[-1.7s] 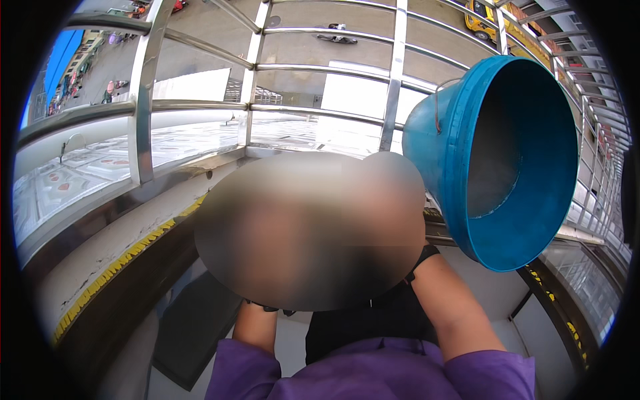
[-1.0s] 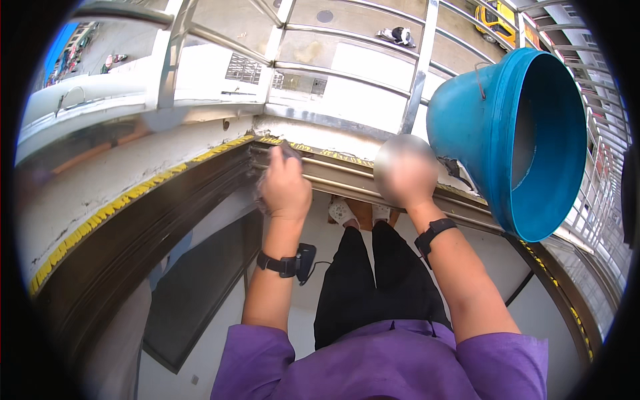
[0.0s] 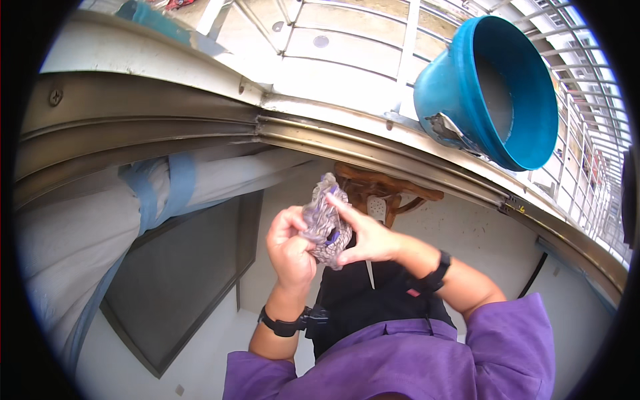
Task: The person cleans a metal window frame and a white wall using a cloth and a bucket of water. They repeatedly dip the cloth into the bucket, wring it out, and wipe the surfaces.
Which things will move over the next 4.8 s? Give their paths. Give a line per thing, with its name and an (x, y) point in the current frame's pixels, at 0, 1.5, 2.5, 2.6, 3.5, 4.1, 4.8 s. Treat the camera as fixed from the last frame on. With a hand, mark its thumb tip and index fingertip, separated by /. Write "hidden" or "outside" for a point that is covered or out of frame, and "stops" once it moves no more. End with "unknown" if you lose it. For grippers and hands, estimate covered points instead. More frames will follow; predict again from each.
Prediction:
gray and purple cloth: (327, 223) (298, 166) (440, 238) (443, 256) (430, 236) (320, 189) (415, 222)
left hand: (308, 237)/(302, 230) (273, 119)/(270, 114) (453, 194)/(459, 185) (474, 205)/(479, 200) (399, 182)/(399, 171) (263, 133)/(265, 127) (419, 161)/(417, 160)
right hand: (334, 261)/(326, 198) (303, 178)/(302, 173) (427, 261)/(428, 247) (438, 268)/(439, 254) (423, 275)/(421, 260) (355, 251)/(355, 239) (417, 260)/(412, 243)

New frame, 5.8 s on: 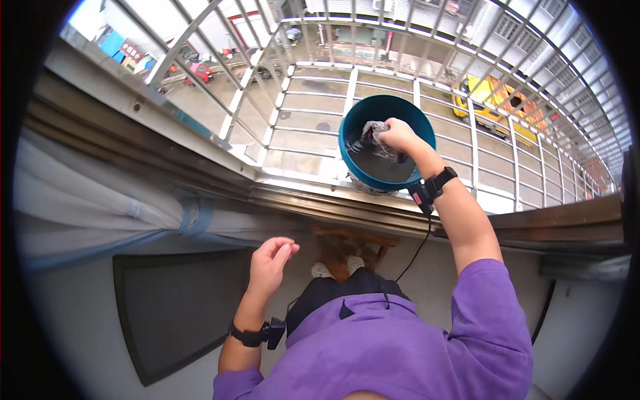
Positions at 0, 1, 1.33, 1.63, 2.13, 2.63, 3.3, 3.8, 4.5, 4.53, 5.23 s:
gray and purple cloth: (377, 138) (384, 118) (389, 133) (381, 138) (388, 139) (390, 119) (392, 140) (378, 143) (397, 131) (397, 134) (386, 147)
left hand: (287, 246)/(293, 242) (228, 312)/(230, 308) (235, 318)/(235, 314) (248, 337)/(248, 334) (238, 336)/(239, 332) (253, 258)/(252, 266) (376, 103)/(381, 106) (377, 159)/(380, 146) (412, 116)/(398, 118) (408, 120)/(395, 122) (390, 137)/(383, 137)
right hand: (379, 137)/(383, 131) (391, 84)/(393, 89) (383, 114)/(389, 116) (387, 156)/(392, 155) (383, 126)/(380, 127) (412, 85)/(410, 85) (417, 120)/(410, 121) (411, 155)/(412, 158) (406, 155)/(409, 158) (406, 155)/(409, 158) (401, 158)/(404, 144)

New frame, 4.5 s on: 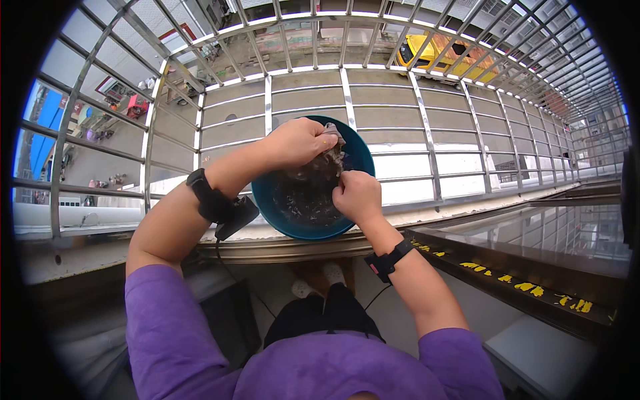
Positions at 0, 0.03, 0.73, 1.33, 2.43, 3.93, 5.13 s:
gray and purple cloth: (322, 162) (323, 164) (316, 180) (287, 170) (286, 159) (296, 138) hidden
left hand: (334, 143)/(318, 148) (332, 147)/(317, 150) (317, 169)/(310, 168) (278, 146)/(304, 154) (280, 138)/(305, 139) (308, 144)/(305, 125) (287, 128)/(294, 120)
right hand: (342, 184)/(347, 186) (342, 185)/(346, 187) (337, 189)/(337, 171) (303, 173)/(302, 154) (315, 142)/(309, 146) (304, 135)/(307, 137) (267, 178)/(276, 171)

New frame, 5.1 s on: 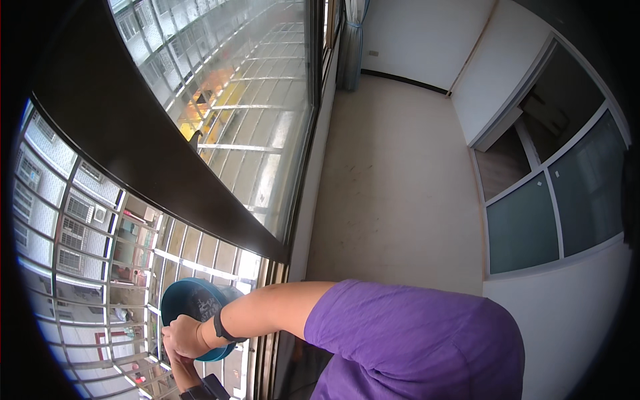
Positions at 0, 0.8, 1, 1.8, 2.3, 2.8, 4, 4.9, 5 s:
gray and purple cloth: hidden (197, 365) (245, 382) (317, 383) (312, 384) outside (258, 399) (279, 343) (277, 373)
left hand: (156, 326)/(157, 317) (179, 374)/(180, 360) (240, 386)/(234, 381) (287, 390)/(285, 390) (309, 389)/(302, 386) (269, 397)/(262, 397) (269, 395)/(259, 395) (288, 344)/(287, 344) (284, 373)/(282, 372)
right hand: (179, 350)/(177, 343) (171, 345)/(176, 345) (219, 378)/(216, 375) (292, 377)/(294, 372) (271, 380)/(268, 373) (222, 319)/(225, 314) stops

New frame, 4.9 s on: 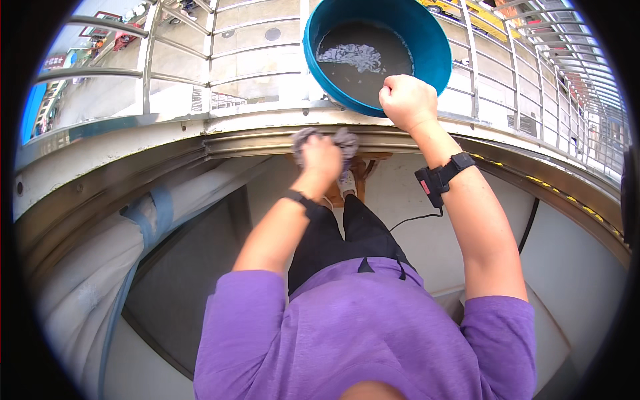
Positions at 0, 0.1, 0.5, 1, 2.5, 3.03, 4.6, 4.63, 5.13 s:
teal plastic bucket: (377, 54) (377, 54) (377, 54) (377, 54) (377, 54) (377, 54) (361, 62) (360, 62) (367, 99)
gray and purple cloth: (326, 146) (276, 150) (242, 165) (375, 187) (242, 180) (243, 251) (295, 299) (300, 300) (318, 310)
left hand: (330, 159)/(326, 156) (281, 161)/(279, 157) (241, 169)/(220, 155) (359, 187)/(366, 174) (210, 183)/(214, 176) (232, 273)/(228, 255) (289, 309)/(287, 303) (294, 311)/(293, 305) (315, 321)/(313, 318)
right hand: (387, 88)/(389, 92) (386, 88)/(388, 92) (384, 87)/(385, 91) (388, 87)/(389, 90) (378, 85)/(379, 88) (439, 66)/(429, 66) (374, 26)/(396, 25) (374, 28)/(397, 27) (418, 32)/(449, 43)

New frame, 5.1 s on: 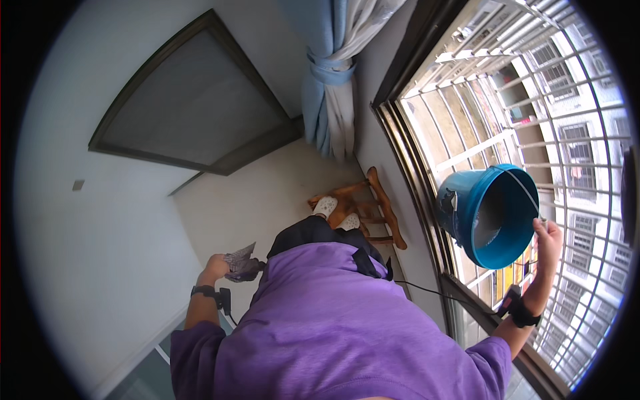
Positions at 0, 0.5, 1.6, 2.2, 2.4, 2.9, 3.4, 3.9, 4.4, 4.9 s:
teal plastic bucket: (489, 215) (439, 251) (317, 284) (294, 282) (288, 278) (287, 269) (287, 268) (287, 268) (287, 268) hidden
gray and purple cloth: (242, 265) (244, 194) (226, 204) (281, 170) (303, 168) (327, 217) (313, 253) (271, 288) (204, 277) (163, 242)
left hand: (228, 268)/(229, 264) (232, 192)/(236, 188) (230, 201)/(228, 196) (271, 164)/(274, 158) (295, 158)/(301, 155) (321, 219)/(324, 219) (315, 254)/(315, 255) (281, 287)/(281, 296) (211, 276)/(206, 283) (170, 251)/(167, 250)
right hand: (536, 220)/(537, 234) (510, 294)/(514, 313) (316, 288)/(313, 290) (290, 285)/(288, 284) (282, 279)/(282, 277) (285, 268)/(284, 266) (285, 252)/(285, 250) (265, 280)/(268, 282) (196, 281)/(200, 281) (155, 240)/(155, 234)

